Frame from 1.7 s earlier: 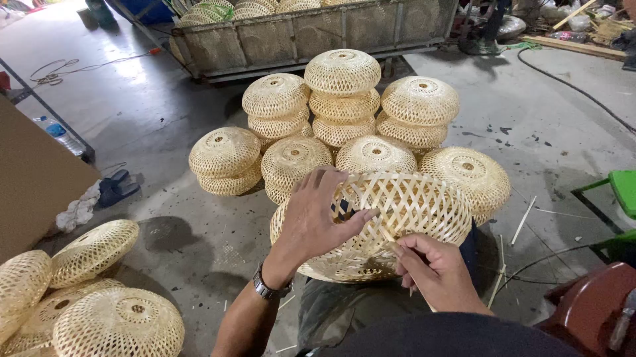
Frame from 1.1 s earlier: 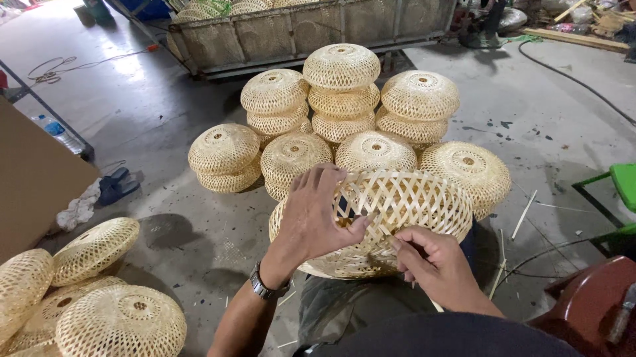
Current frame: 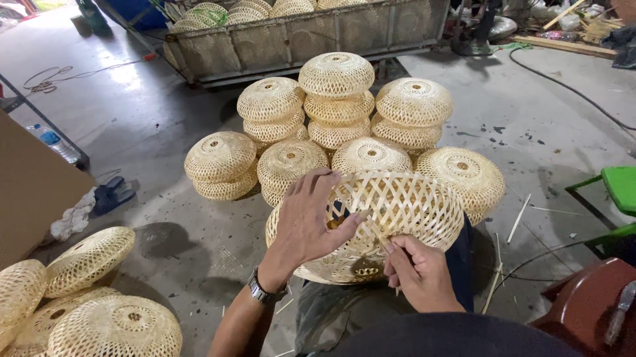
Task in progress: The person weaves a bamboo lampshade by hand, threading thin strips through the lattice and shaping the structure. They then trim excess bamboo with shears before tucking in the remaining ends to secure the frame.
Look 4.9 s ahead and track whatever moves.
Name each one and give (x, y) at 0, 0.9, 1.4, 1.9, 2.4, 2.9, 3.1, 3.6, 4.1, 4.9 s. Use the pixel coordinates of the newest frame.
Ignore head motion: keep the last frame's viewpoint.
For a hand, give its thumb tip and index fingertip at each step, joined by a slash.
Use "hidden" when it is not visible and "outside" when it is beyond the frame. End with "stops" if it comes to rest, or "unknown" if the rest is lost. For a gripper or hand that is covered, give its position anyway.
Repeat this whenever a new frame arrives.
woven bamboo lampshade: (366, 227) (366, 230) (367, 232) (365, 231) (365, 231) (365, 230) (366, 230) (366, 231) (368, 234) (373, 241)
thin bamboo strip: (386, 244) (384, 244) (383, 248) (382, 245) (382, 242) (383, 240) (382, 242) (382, 252) (398, 267) (395, 264)
left hand: (361, 217)/(339, 177) (361, 227)/(346, 194) (360, 247)/(364, 223) (362, 245)/(363, 220) (359, 244)/(361, 215) (361, 241)/(362, 214) (358, 240)/(358, 213) (358, 240)/(341, 201) (366, 244)/(344, 197) (375, 257)/(346, 202)
right hand: (388, 249)/(385, 257) (388, 251)/(383, 256) (387, 251)/(383, 260) (387, 248)/(386, 263) (383, 245)/(384, 261) (385, 243)/(388, 260) (379, 244)/(382, 259) (386, 258)/(383, 261) (402, 244)/(401, 234) (375, 235)/(373, 213)

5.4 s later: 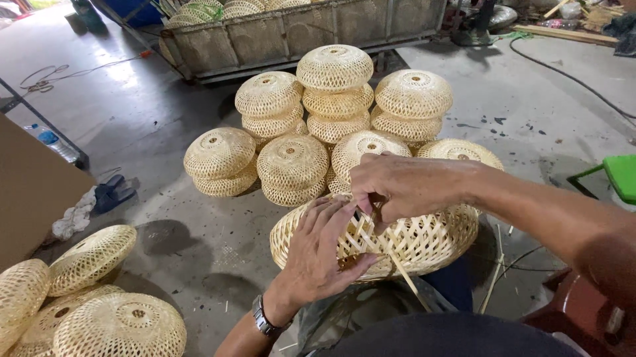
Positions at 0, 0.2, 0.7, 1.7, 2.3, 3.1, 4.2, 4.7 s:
thin bamboo strip: (396, 260) (397, 262) (390, 253) (384, 252) (386, 259) (388, 263) (388, 257) (386, 254)
left hand: (377, 258)/(351, 203) (377, 256)/(347, 203) (366, 242)/(351, 194) (370, 251)/(355, 209) (372, 255)/(354, 211) (372, 262)/(354, 215) (371, 221)/(356, 219) (364, 220)/(354, 213)
right hand: (376, 235)/(378, 213) (371, 230)/(384, 217) (381, 282)/(398, 260) (391, 260)/(388, 263) (395, 266)/(390, 274) (394, 271)/(391, 274) (397, 261)/(393, 270) (393, 259)/(393, 271)

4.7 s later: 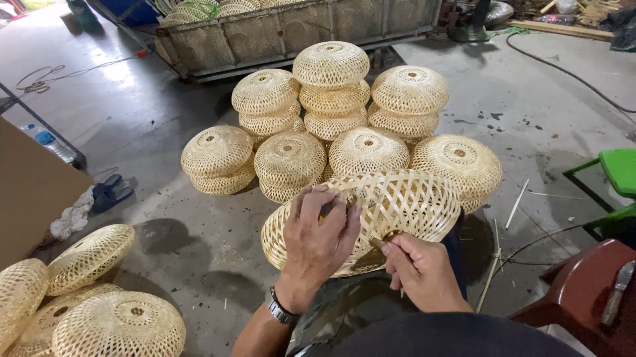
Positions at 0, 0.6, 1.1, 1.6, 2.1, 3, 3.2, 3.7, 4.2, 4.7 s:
thin bamboo strip: (380, 244) (380, 245) (379, 244) (379, 245) (380, 246) (371, 245) (369, 234) (369, 230) (371, 232) (374, 237)
left hand: (356, 209)/(346, 203) (360, 213)/(347, 205) (367, 215)/(344, 201) (362, 214)/(345, 200) (355, 208)/(341, 198) (329, 199)/(324, 183) (332, 190)/(328, 172) (345, 196)/(333, 175) (347, 196)/(327, 179) (349, 199)/(333, 184)
right hand: (386, 248)/(387, 261) (387, 251)/(385, 260) (384, 250)/(381, 255) (384, 250)/(383, 260) (384, 250)/(390, 239) (377, 246)/(388, 234) (371, 255)/(385, 241) (374, 240)/(369, 242) (375, 242)/(371, 241) (378, 244)/(374, 246)

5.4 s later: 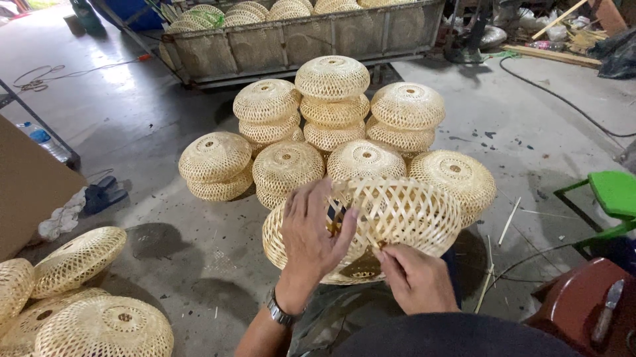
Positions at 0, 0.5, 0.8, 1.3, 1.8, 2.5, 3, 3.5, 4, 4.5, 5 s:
woven bamboo lampshade: (363, 230) (362, 238) (359, 243) (361, 245) (360, 249) (359, 246) (359, 246) (358, 249) (360, 248) (361, 246) (364, 243)
thin bamboo strip: (375, 247) hidden hidden hidden hidden hidden hidden hidden hidden hidden (381, 279)
left hand: (353, 211)/(330, 181) (364, 271)/(328, 208) (358, 275)/(326, 216) (359, 278)/(327, 221) (363, 285)/(328, 225) (375, 286)/(334, 232) (376, 288)/(328, 232) (371, 286)/(329, 231) (374, 287)/(332, 231) (371, 281)/(330, 230) (360, 274)/(334, 212)
right hand: (385, 258)/(384, 256) (357, 289)/(355, 241) (355, 294)/(355, 242) (353, 296)/(354, 247) (354, 295)/(357, 247) (371, 260)/(370, 237) (369, 260)/(371, 234) (370, 260)/(372, 233) (368, 261)/(372, 232) (368, 257)/(370, 231) (384, 288)/(398, 274)

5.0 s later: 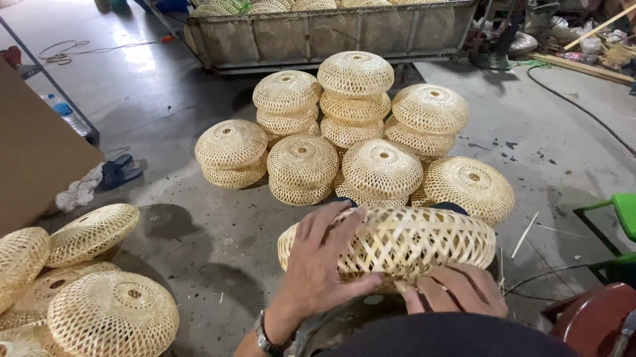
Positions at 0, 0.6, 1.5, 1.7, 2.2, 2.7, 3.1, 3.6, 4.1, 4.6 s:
woven bamboo lampshade: (386, 247) (387, 236) (400, 238) (400, 238) (399, 238) (396, 237) (396, 239) (397, 238) (398, 238) (399, 243)
thin bamboo strip: (399, 285) (391, 254) (404, 259) (403, 258) (405, 258) (404, 257) (405, 261) (405, 260) (413, 264) (410, 268)
left hand: (381, 279)/(358, 213) (371, 211)/(360, 183) (399, 219)/(390, 192) (393, 212)/(391, 192) (412, 242)/(392, 192) (407, 236)/(386, 191) (404, 235)/(370, 192) (403, 233)/(372, 195) (412, 243)/(376, 193) (399, 233)/(377, 203)
right hand: (402, 295)/(418, 281) (398, 279)/(404, 268) (409, 266)/(404, 270) (408, 263)/(404, 269) (409, 265)/(405, 271) (409, 263)/(405, 269) (408, 265)/(404, 270) (408, 266)/(404, 270) (416, 269)/(412, 272) (412, 272)/(411, 277)

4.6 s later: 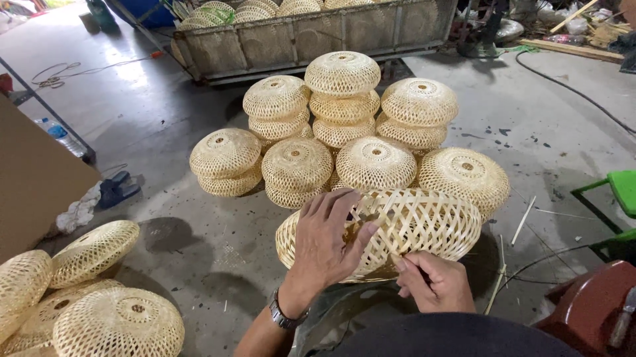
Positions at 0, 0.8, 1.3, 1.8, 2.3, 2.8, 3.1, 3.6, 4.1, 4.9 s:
left hand: (377, 225)/(356, 197) (372, 230)/(350, 197) (372, 231)/(350, 193) (366, 242)/(361, 219) (376, 243)/(360, 210) (382, 252)/(370, 213) (370, 255)/(370, 216) (381, 254)/(374, 218) (383, 246)/(372, 210) (383, 243)/(371, 208)
right hand: (399, 263)/(398, 268) (396, 265)/(393, 263) (399, 265)/(397, 274) (397, 266)/(393, 272) (398, 263)/(398, 271) (393, 244)/(394, 227) (387, 244)/(388, 222) (387, 246)/(391, 226) (400, 274)/(417, 263) (406, 259)/(404, 264)

